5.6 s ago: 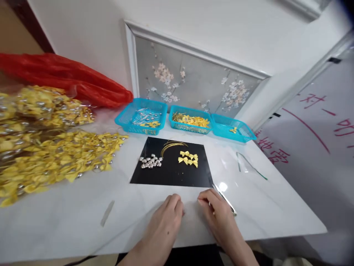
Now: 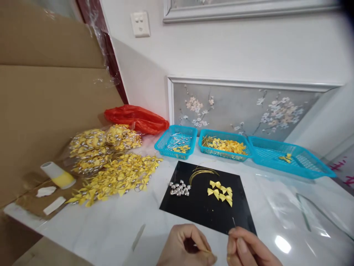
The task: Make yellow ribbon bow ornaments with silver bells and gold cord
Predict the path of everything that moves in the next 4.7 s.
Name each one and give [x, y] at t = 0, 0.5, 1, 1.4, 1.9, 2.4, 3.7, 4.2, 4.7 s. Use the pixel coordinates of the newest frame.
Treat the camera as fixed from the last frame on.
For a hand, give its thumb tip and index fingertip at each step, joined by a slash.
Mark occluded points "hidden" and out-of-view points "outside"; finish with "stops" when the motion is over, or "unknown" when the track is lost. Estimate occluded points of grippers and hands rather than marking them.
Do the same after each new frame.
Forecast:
yellow ribbon bow: [213, 192] [213, 192] [213, 192] [213, 192] [212, 184] [229, 219] [206, 221] [221, 230] [233, 243]
sewing needle with thread: hidden hidden hidden [237, 225] [235, 235] [243, 227] [232, 228] [239, 233] hidden
left hand: [215, 263]/[203, 260] [221, 263]/[201, 251] [229, 260]/[207, 249] [214, 202]/[210, 198] [216, 179]/[212, 172] [232, 216]/[230, 221] [204, 241]/[208, 216] [223, 230]/[217, 222] [238, 240]/[227, 234]

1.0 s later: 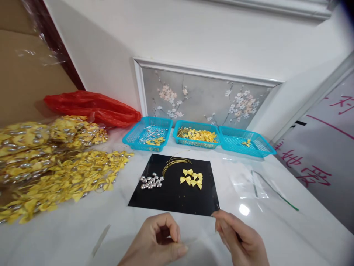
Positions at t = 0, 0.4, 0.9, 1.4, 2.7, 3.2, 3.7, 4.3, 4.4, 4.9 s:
yellow ribbon bow: [185, 180] [185, 180] [185, 177] [196, 207] [174, 214] [185, 220] [193, 230] [197, 235] stops
sewing needle with thread: hidden [202, 211] [199, 221] [205, 212] [190, 218] [197, 220] hidden hidden hidden hidden
left hand: [189, 247]/[171, 242] [182, 194]/[179, 191] [187, 172]/[185, 165] [195, 204]/[194, 209] [170, 234]/[175, 209] [186, 220]/[181, 214] [194, 227]/[187, 223] [198, 230]/[196, 236] stops

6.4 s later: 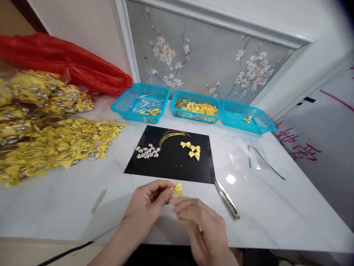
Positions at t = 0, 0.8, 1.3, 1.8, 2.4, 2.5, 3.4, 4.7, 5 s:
yellow ribbon bow: [176, 190] [168, 185] [168, 185] [168, 185] hidden hidden [172, 185] [179, 196] [178, 196]
silver bell: hidden hidden [168, 165] [161, 178] [168, 182] [169, 183] [164, 192] [179, 200] [178, 204]
sewing needle with thread: hidden [182, 203] [182, 185] [168, 182] [172, 180] [174, 179] hidden [202, 157] [218, 159]
left hand: [174, 187]/[177, 192] [163, 157]/[161, 151] [168, 161]/[167, 162] [166, 180]/[162, 175] [169, 185]/[164, 176] [170, 186]/[167, 178] [165, 191]/[170, 191] [183, 202]/[186, 191] [178, 200]/[177, 187]
right hand: [187, 214]/[175, 226] [191, 189]/[185, 195] [191, 176]/[185, 181] [176, 185]/[165, 186] [178, 182]/[170, 185] [178, 182]/[172, 185] [190, 178]/[185, 184] [204, 159]/[206, 164] [216, 159]/[219, 164]

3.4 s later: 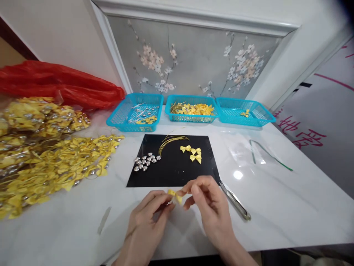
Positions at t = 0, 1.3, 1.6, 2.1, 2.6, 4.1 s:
yellow ribbon bow: [175, 195] [185, 205] [183, 206] [182, 205] [177, 202] [180, 203]
silver bell: [169, 202] [184, 210] [183, 215] [181, 213] [176, 208] [178, 209]
sewing needle with thread: hidden [200, 165] [217, 166] [221, 182] [187, 203] [186, 203]
left hand: [170, 202]/[175, 201] [189, 212]/[190, 199] [183, 211]/[181, 197] [179, 212]/[183, 213] [173, 209]/[171, 205] [172, 211]/[176, 208]
right hand: [193, 186]/[188, 193] [202, 166]/[205, 173] [214, 165]/[218, 172] [217, 182]/[220, 195] [198, 205]/[185, 214] [204, 216]/[184, 204]

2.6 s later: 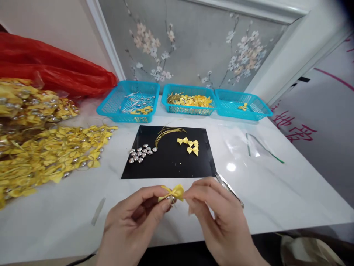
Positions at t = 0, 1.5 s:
right hand: [194, 197]/[181, 205] [200, 207]/[180, 195]

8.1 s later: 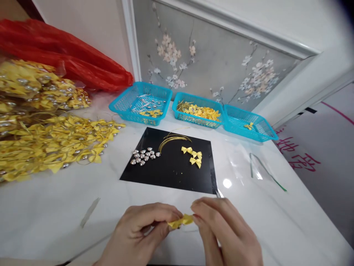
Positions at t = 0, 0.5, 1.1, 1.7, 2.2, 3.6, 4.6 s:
yellow ribbon bow: [181, 221] [179, 236] [184, 234] [185, 229] [180, 221] [190, 230] [192, 204]
silver bell: hidden [176, 241] [176, 240] [179, 233] [177, 226] hidden hidden
sewing needle with thread: hidden hidden [178, 207] [209, 170] [202, 183] hidden [210, 178]
left hand: [173, 218]/[184, 229] [178, 228]/[181, 245] [183, 227]/[184, 237] [185, 221]/[181, 228] [178, 213]/[180, 223] [180, 210]/[182, 201] [182, 203]/[187, 204]

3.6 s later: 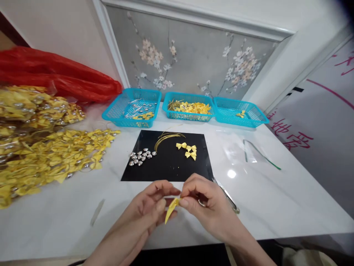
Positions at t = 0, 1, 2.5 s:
yellow ribbon bow: [172, 208] [184, 193] [178, 188]
sewing needle with thread: hidden [195, 166] [189, 182]
left hand: [169, 196]/[173, 190] [178, 194]/[184, 195] [171, 118]/[168, 116]
right hand: [178, 199]/[183, 206] [206, 172]/[194, 167] [198, 182]/[190, 185]

